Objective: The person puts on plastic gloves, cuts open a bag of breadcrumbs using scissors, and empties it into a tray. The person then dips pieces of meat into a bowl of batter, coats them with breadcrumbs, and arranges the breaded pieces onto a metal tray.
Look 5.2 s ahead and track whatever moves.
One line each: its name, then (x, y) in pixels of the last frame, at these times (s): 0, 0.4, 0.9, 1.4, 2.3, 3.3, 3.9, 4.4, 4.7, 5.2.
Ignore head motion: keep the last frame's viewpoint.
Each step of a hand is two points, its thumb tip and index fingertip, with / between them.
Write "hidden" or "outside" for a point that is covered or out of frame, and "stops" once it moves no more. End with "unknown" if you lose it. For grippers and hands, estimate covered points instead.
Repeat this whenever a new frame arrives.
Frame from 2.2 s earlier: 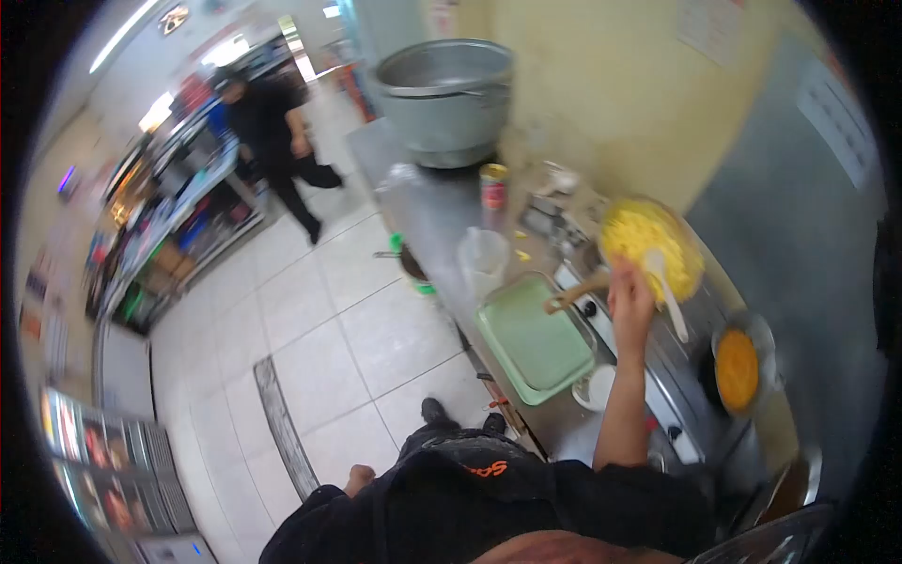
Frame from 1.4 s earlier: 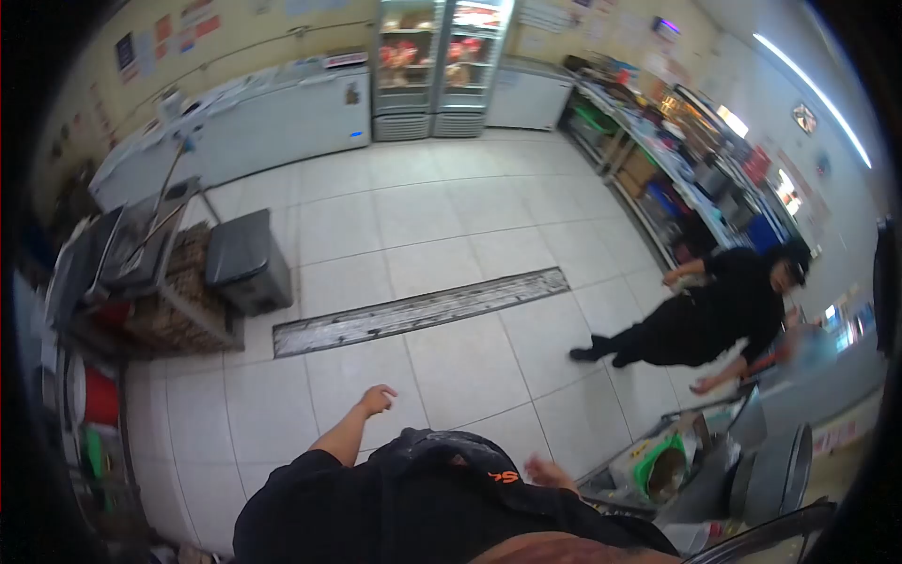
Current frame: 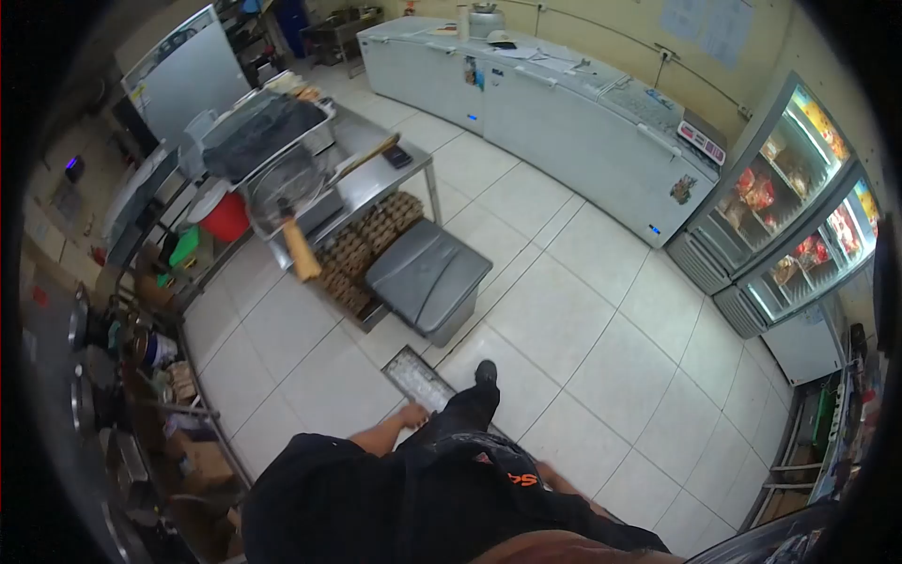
left hand: (431, 410)/(429, 413) (462, 303)/(456, 305) (482, 282)/(482, 280) (491, 235)/(490, 236) (455, 154)/(454, 158) (367, 120)/(367, 123) (348, 83)/(349, 88) (264, 90)/(261, 93) (251, 112)/(250, 114) (251, 115)/(249, 117)
right hand: (528, 469)/(526, 468) (612, 348)/(610, 356) (600, 258)/(601, 267) (587, 184)/(588, 187) (533, 142)/(535, 148) (419, 76)/(423, 78) (370, 71)/(372, 74) (345, 76)/(347, 77) (341, 71)/(344, 73) (329, 77)/(331, 78)

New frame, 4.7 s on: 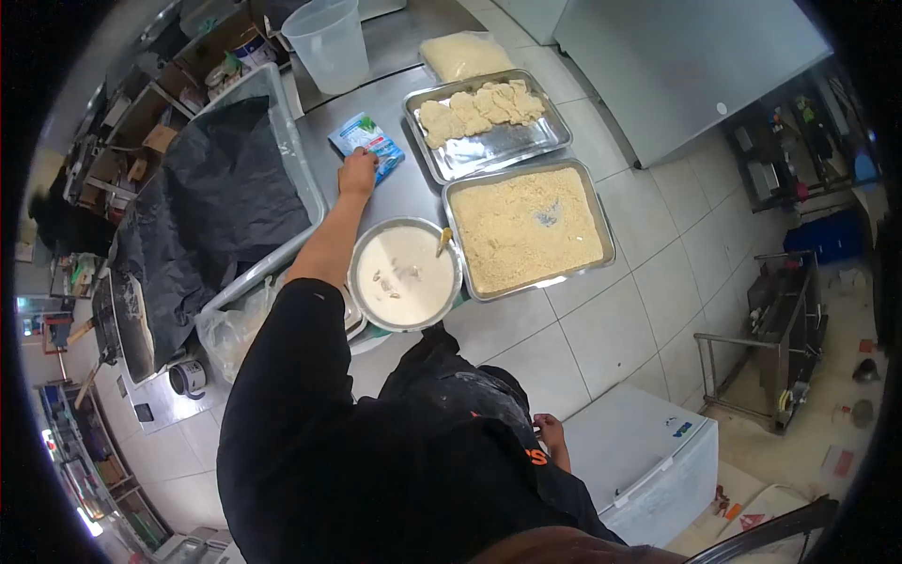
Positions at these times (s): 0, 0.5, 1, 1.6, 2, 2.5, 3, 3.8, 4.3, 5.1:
blue glove packet: (366, 144) (367, 143) (370, 115) (366, 93) (398, 112) (374, 118) (379, 131) (365, 190) stops
left hand: (374, 166)/(378, 163) (384, 162)/(381, 159) (359, 104)/(358, 105) (356, 95)/(353, 100) (372, 112)/(371, 116) (311, 115)/(314, 112) (371, 147)/(355, 136) (287, 153)/(295, 153) (391, 280)/(375, 289) (465, 551)/(457, 547)
right hand: (537, 416)/(535, 418) (581, 365)/(578, 368) (610, 296)/(608, 297) (536, 222)/(535, 207) (407, 145)/(408, 119) (392, 126)/(384, 119) (397, 129)/(394, 123) (409, 158)/(407, 151) (401, 221)/(401, 224) (468, 500)/(468, 500)

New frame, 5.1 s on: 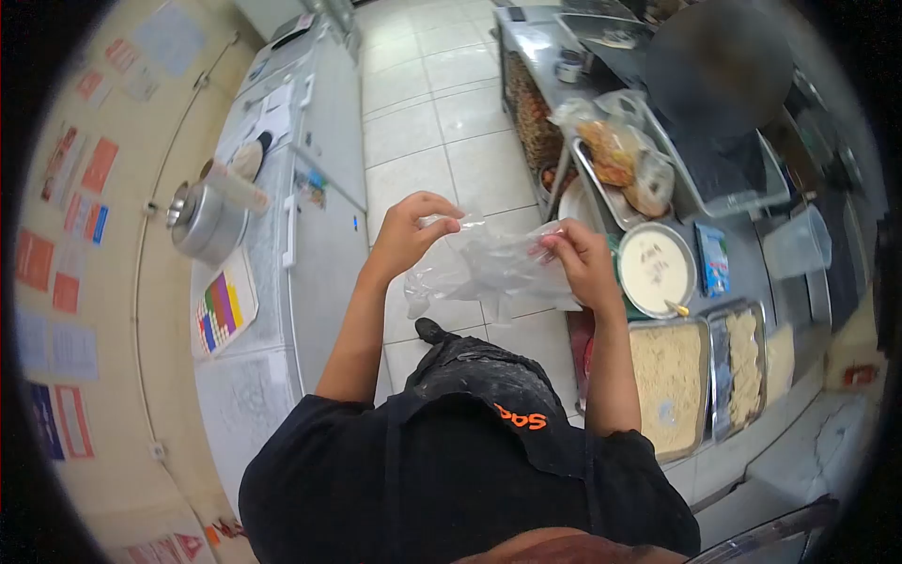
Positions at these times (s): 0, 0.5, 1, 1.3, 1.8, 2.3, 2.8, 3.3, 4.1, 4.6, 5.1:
clear plastic glove: hidden (389, 222) (288, 261) (350, 246) (378, 178) (403, 124) (374, 130) (379, 168) hidden hidden hidden
left hand: (456, 220)/(458, 215) (361, 228)/(365, 230) (283, 224)/(284, 227) (272, 220)/(276, 219) (319, 133)/(318, 139) (380, 87)/(380, 93) (401, 67)/(403, 71) (406, 85)/(405, 86) (386, 220)/(385, 220) (378, 245)/(383, 235) (367, 254)/(378, 252)
right hand: (551, 240)/(546, 242) (366, 178)/(369, 181) (297, 258)/(293, 251) (354, 250)/(366, 256) (367, 204)/(368, 206) (382, 122)/(386, 130) (365, 122)/(367, 133) (365, 161)/(372, 175) (330, 243)/(335, 257) (362, 276)/(363, 282) (364, 249)/(374, 244)

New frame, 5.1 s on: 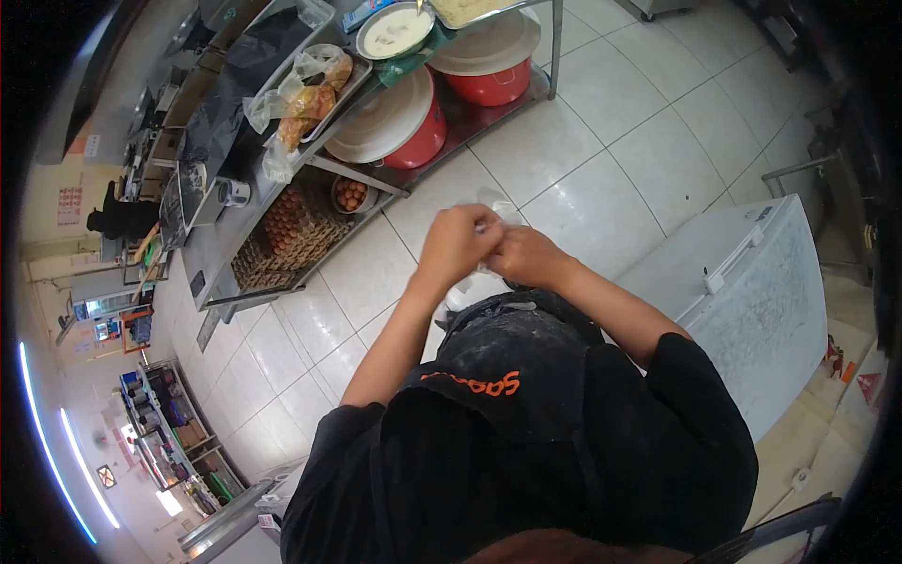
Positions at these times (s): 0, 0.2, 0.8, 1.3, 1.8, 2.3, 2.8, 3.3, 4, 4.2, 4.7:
left hand: (501, 228)/(493, 223) (518, 242)/(509, 236) (530, 243)/(524, 238) (509, 260)/(503, 228) (423, 243)/(408, 205) (375, 261)/(378, 266) (353, 282)/(358, 285) (300, 312)/(301, 318) (263, 258)/(267, 250) (231, 219)/(252, 200) (180, 197)/(178, 186)
right hand: (497, 264)/(486, 253) (478, 248)/(460, 211) (554, 164)/(505, 148) (563, 156)/(550, 148) (456, 247)/(446, 218) (469, 191)/(466, 167) (349, 292)/(361, 282) (297, 304)/(305, 301) (250, 247)/(260, 242) (218, 191)/(225, 187) (182, 195)/(179, 194)

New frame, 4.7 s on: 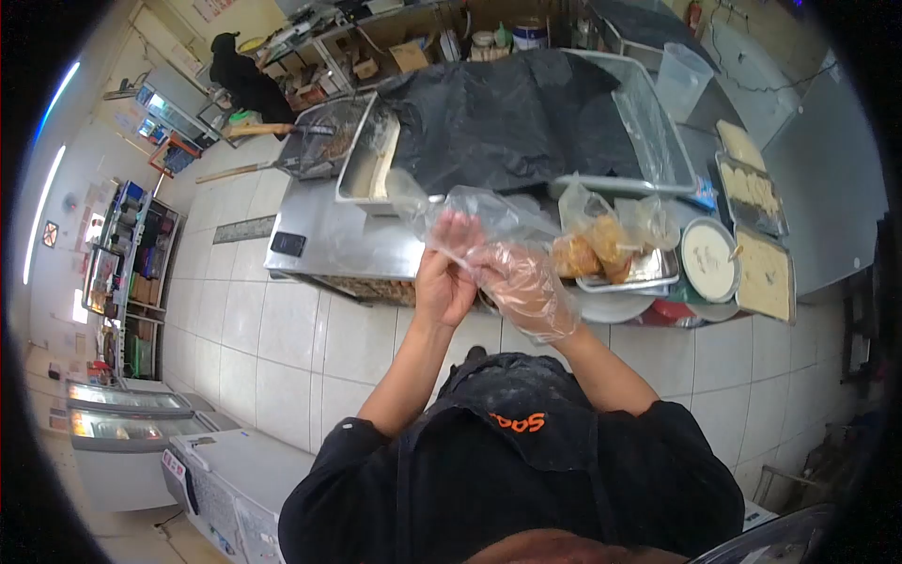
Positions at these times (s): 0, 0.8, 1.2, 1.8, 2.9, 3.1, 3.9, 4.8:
black-handled scissors: (492, 204) (492, 204) (492, 206) (498, 238) (789, 397) (808, 377) (802, 284) (815, 269)
metal tray of breadcrumbs: (762, 274) (762, 274) (762, 274) (762, 274) (762, 274) (766, 279) (781, 278) (766, 268)
left hand: (450, 240)/(449, 212) (268, 246)/(289, 205) (182, 276)/(192, 231) (306, 190)/(348, 174) (757, 316)/(749, 330) (746, 305)/(743, 312) (764, 359)/(750, 364) (804, 257)/(794, 256)
right hand: (484, 276)/(480, 265) (342, 304)/(333, 296) (491, 214)/(493, 213) (511, 237)/(512, 231) (780, 398)/(780, 396) (799, 379)/(798, 377) (801, 287)/(798, 280) (813, 273)/(810, 273)

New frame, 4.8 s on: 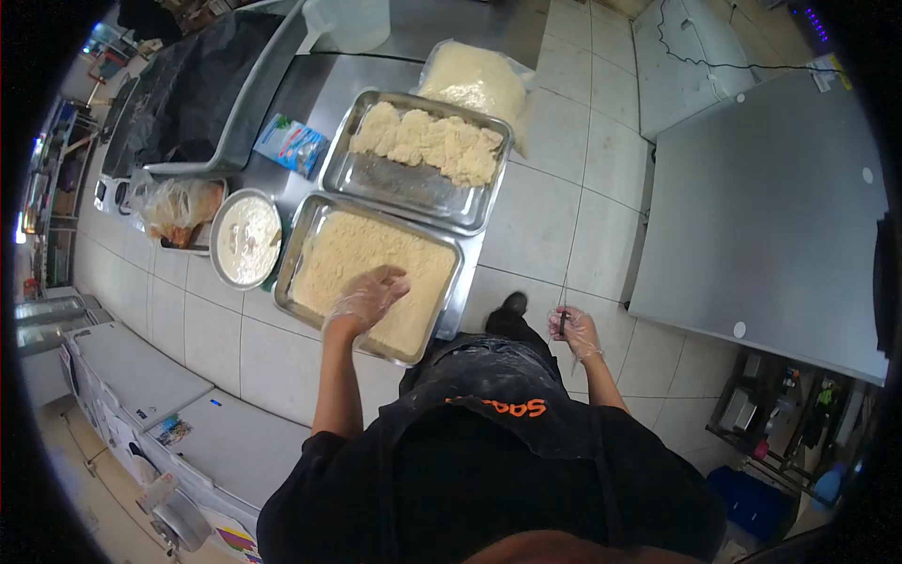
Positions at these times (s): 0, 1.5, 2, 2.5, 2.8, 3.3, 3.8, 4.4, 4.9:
black-handled scissors: (564, 310) (545, 13) outside outside outside outside outside outside outside
clear bag of breadcrumbs: (476, 82) (468, 57) (480, 27) (490, 28) (490, 41) (486, 34) (473, 18) (456, 26) (459, 45)
left hand: (409, 287)/(400, 275) (481, 12)/(490, 12) (427, 19)/(419, 47) outside outside outside outside outside outside
right hand: (554, 316)/(557, 311) (545, 30)/(540, 13) outside outside outside outside outside outside outside

